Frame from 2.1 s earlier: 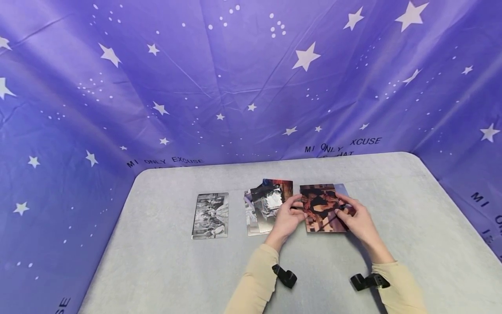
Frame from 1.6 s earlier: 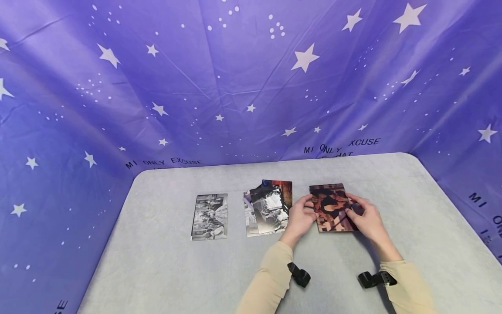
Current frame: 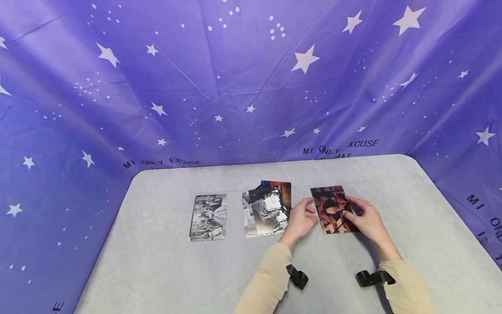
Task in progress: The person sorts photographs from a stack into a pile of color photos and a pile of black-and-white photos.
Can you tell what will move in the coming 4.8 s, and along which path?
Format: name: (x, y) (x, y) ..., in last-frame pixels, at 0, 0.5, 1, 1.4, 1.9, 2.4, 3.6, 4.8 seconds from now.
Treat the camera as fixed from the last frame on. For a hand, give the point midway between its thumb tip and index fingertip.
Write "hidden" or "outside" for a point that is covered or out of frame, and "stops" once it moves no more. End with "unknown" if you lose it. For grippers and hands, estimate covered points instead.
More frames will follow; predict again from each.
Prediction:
dark glossy black-and-white photo: (268, 210) (268, 210) (268, 210) (268, 210) (268, 210) (270, 210) (268, 213) (249, 213)
left hand: (319, 209) (313, 211) (300, 215) (288, 217) (269, 216) (259, 215) (256, 216) (234, 214)
right hand: (350, 205) (337, 207) (323, 209) (313, 209) (300, 207) (291, 204) (286, 211) (265, 210)

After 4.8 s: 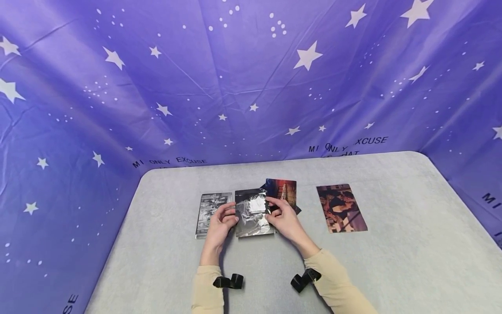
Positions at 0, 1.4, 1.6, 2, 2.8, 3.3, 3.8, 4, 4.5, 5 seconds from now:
dark glossy black-and-white photo: (253, 212) (218, 215) (215, 216) stops
left hand: (239, 212) (205, 214) (202, 216) (201, 217) (199, 216) (203, 215) (210, 213) (215, 212) (234, 212) (255, 211)
right hand: (270, 209) (234, 212) (231, 213) (230, 214) (231, 214) (237, 210) (253, 203) (262, 201) (283, 197) (298, 194)

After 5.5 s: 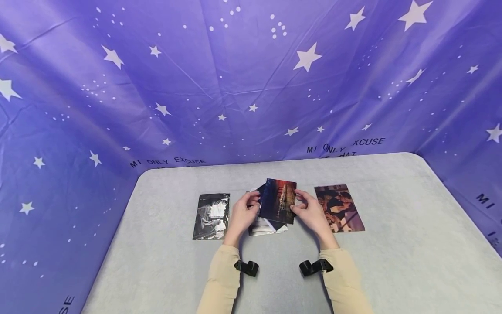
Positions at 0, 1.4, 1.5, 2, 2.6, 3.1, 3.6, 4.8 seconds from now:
red and blue sunset photo: (278, 201) (282, 205) (283, 205) (291, 206) (305, 207) (318, 207) (328, 209) (335, 207)
left hand: (262, 201) (268, 201) (268, 201) (276, 201) (292, 202) (303, 203) (314, 205) (324, 209)
right hand: (298, 199) (300, 201) (300, 201) (309, 202) (324, 202) (336, 200) (347, 203) (357, 201)

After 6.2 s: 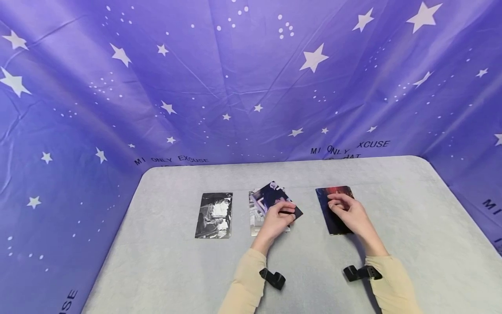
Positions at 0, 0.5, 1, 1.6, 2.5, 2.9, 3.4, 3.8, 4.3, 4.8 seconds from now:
purple portrait photo: (275, 202) (275, 202) (275, 202) (277, 206) (282, 211) (286, 212) (293, 214) (300, 213) (306, 213) (312, 214)
left hand: (299, 214) (284, 216) (269, 217) (264, 217) (264, 218) (269, 219) (277, 217) (282, 216) (289, 214) (295, 214)
right hand: (333, 202) (319, 201) (307, 202) (297, 199) (300, 207) (303, 210) (311, 209) (317, 209) (323, 208) (329, 208)

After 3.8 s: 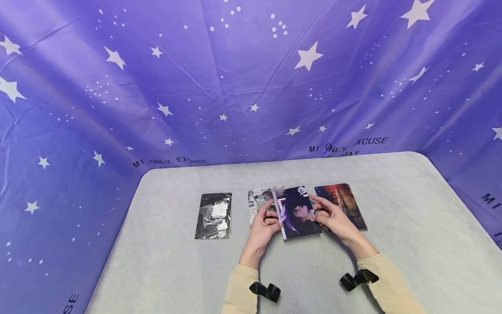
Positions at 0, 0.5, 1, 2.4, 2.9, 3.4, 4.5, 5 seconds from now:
purple portrait photo: (296, 212) (303, 212) (309, 211) (329, 211) (337, 208) stops
left hand: (281, 215) (288, 213) (294, 213) (315, 212) (321, 210) (327, 211) (318, 212) (307, 212)
right hand: (316, 208) (322, 206) (328, 207) (349, 208) (356, 206) (361, 207) (363, 206) (353, 204)

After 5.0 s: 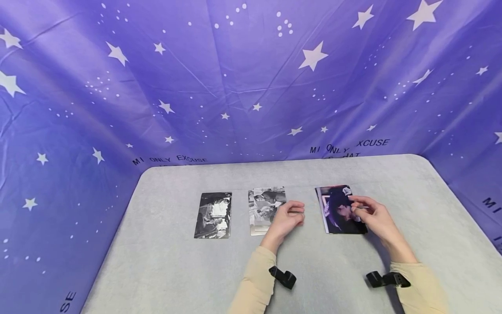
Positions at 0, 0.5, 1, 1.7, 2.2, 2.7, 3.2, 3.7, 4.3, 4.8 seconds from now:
light gray black-and-white photo: (267, 207) (267, 207) (267, 207) (270, 209) (271, 209) (270, 210) (267, 210) (263, 211) (256, 214) (247, 213)
left hand: (308, 213) (287, 210) (273, 211) (257, 212) (255, 212) (255, 212) (254, 214) (249, 215) (241, 214) (232, 214)
right hand: (354, 205) (338, 207) (320, 210) (304, 211) (294, 209) (292, 208) (289, 209) (283, 210) (273, 207) (265, 205)

